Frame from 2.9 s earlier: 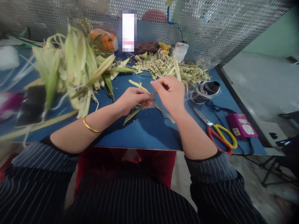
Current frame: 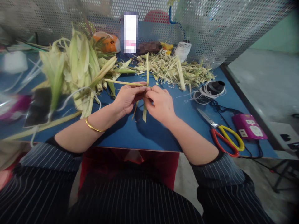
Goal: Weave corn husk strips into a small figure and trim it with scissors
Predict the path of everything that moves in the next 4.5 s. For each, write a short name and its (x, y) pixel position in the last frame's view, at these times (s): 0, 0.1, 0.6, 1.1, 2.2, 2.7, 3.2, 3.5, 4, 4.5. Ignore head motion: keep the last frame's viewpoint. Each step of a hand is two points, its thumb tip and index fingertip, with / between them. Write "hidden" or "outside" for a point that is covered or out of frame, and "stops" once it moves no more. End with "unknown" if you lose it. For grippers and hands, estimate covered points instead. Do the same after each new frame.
woven corn husk strips: (147, 88) (147, 88) (146, 87) (146, 89) (151, 89) (147, 86) (147, 87) (150, 91) (152, 93) (152, 94)
left hand: (148, 88)/(146, 84) (147, 88)/(146, 84) (150, 87)/(148, 86) (150, 87)/(146, 90) (153, 85)/(151, 92) (151, 83)/(149, 88) (151, 86)/(150, 91) (153, 89)/(153, 95) (154, 92)/(155, 96) (157, 92)/(155, 96)
right hand: (146, 97)/(146, 102) (145, 97)/(145, 102) (149, 90)/(150, 96) (148, 93)/(152, 100) (155, 77)/(153, 90) (149, 87)/(149, 88) (148, 88)/(148, 91) (151, 84)/(155, 91) (153, 83)/(158, 91) (154, 80)/(158, 90)

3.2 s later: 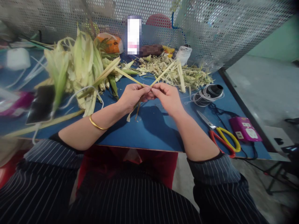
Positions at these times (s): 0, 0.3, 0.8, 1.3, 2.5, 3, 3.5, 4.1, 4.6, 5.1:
woven corn husk strips: (149, 88) (153, 92) (154, 94) (154, 95) (150, 91) (153, 106) (142, 90) (143, 89) (150, 91) (151, 90)
left hand: (153, 88)/(152, 92) (156, 91)/(155, 96) (157, 94)/(157, 97) (159, 93)/(157, 97) (154, 90)/(153, 95) (159, 108)/(153, 114) (146, 82)/(147, 88) (146, 83)/(150, 87) (155, 85)/(153, 92) (154, 88)/(155, 90)
right hand: (151, 89)/(151, 92) (154, 86)/(158, 92) (156, 84)/(160, 93) (157, 82)/(160, 91) (156, 86)/(155, 89) (154, 85)/(154, 90) (148, 98)/(148, 103) (141, 105)/(136, 105) (156, 87)/(157, 92) (157, 88)/(158, 91)

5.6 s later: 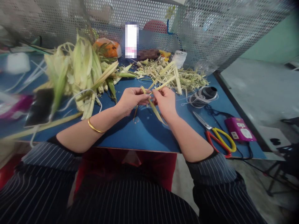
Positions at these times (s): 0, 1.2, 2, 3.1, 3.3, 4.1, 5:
woven corn husk strips: (149, 93) (149, 93) (142, 90) (145, 89) (146, 89) (149, 95) (153, 109)
left hand: (151, 96)/(151, 93) (151, 100)/(152, 99) (144, 89)/(145, 90) (148, 89)/(147, 92) (148, 89)/(147, 92) (149, 97)/(150, 99) (155, 113)/(153, 116)
right hand: (153, 89)/(155, 94) (153, 94)/(155, 96) (145, 93)/(147, 101) (154, 94)/(154, 99) (154, 94)/(155, 99) (151, 91)/(153, 89) (167, 75)/(163, 86)

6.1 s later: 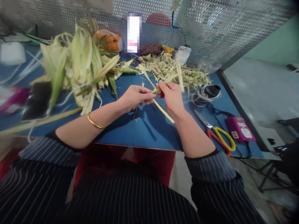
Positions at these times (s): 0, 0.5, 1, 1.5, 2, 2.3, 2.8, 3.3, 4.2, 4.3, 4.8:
woven corn husk strips: (154, 93) (147, 88) (146, 86) (147, 86) (146, 86) (149, 88) (152, 94) (152, 98) (155, 106) (154, 100) (153, 96)
left hand: (158, 96)/(154, 99) (152, 89)/(149, 88) (148, 88)/(149, 88) (151, 89)/(151, 89) (150, 87)/(149, 88) (152, 90)/(150, 90) (157, 92)/(154, 97) (159, 102)/(156, 106) (161, 106)/(158, 109) (160, 98)/(157, 103) (159, 94)/(155, 97)
right hand: (160, 76)/(159, 88) (147, 93)/(149, 103) (145, 98)/(139, 97) (142, 102)/(141, 106) (139, 110)/(139, 114) (156, 90)/(150, 92) (153, 83)/(156, 91) (151, 89)/(155, 94) (156, 81)/(157, 89) (162, 77)/(162, 84) (154, 82)/(160, 93)

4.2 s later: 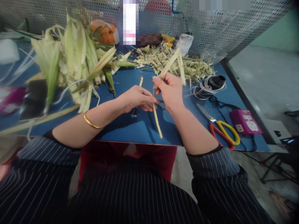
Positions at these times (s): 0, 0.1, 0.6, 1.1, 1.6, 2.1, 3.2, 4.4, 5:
woven corn husk strips: (154, 100) (153, 94) (152, 90) (147, 74) (146, 78) (146, 79) (150, 86) (153, 89) (147, 80)
left hand: (160, 100)/(157, 104) (159, 91)/(156, 98) (157, 87)/(154, 91) (151, 75)/(151, 75) (151, 80)/(150, 79) (152, 78)/(148, 80) (155, 84)/(152, 89) (155, 88)/(154, 90) (151, 82)/(149, 81)
right hand: (154, 73)/(156, 82) (161, 69)/(160, 76) (152, 75)/(159, 86) (149, 82)/(152, 86) (141, 89)/(144, 94) (155, 73)/(155, 80) (151, 76)/(154, 85) (160, 73)/(161, 79) (147, 89)/(149, 95)

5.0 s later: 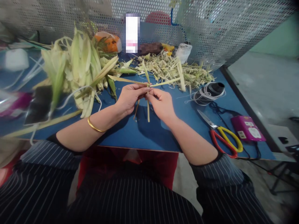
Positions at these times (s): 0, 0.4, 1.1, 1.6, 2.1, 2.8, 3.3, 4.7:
woven corn husk strips: (148, 87) (148, 87) (147, 85) (143, 84) (144, 87) (146, 95) (140, 87) (150, 89)
left hand: (152, 89)/(150, 88) (152, 89)/(149, 86) (150, 86)/(150, 85) (146, 82)/(146, 84) (147, 85)/(147, 87) (151, 92)/(147, 99) (143, 80)/(144, 85) (153, 84)/(150, 90)
right hand: (147, 95)/(149, 101) (148, 97)/(151, 102) (146, 95)/(146, 101) (150, 89)/(152, 89) (148, 93)/(150, 101) (150, 90)/(149, 94) (143, 101)/(143, 103) (152, 87)/(154, 89)

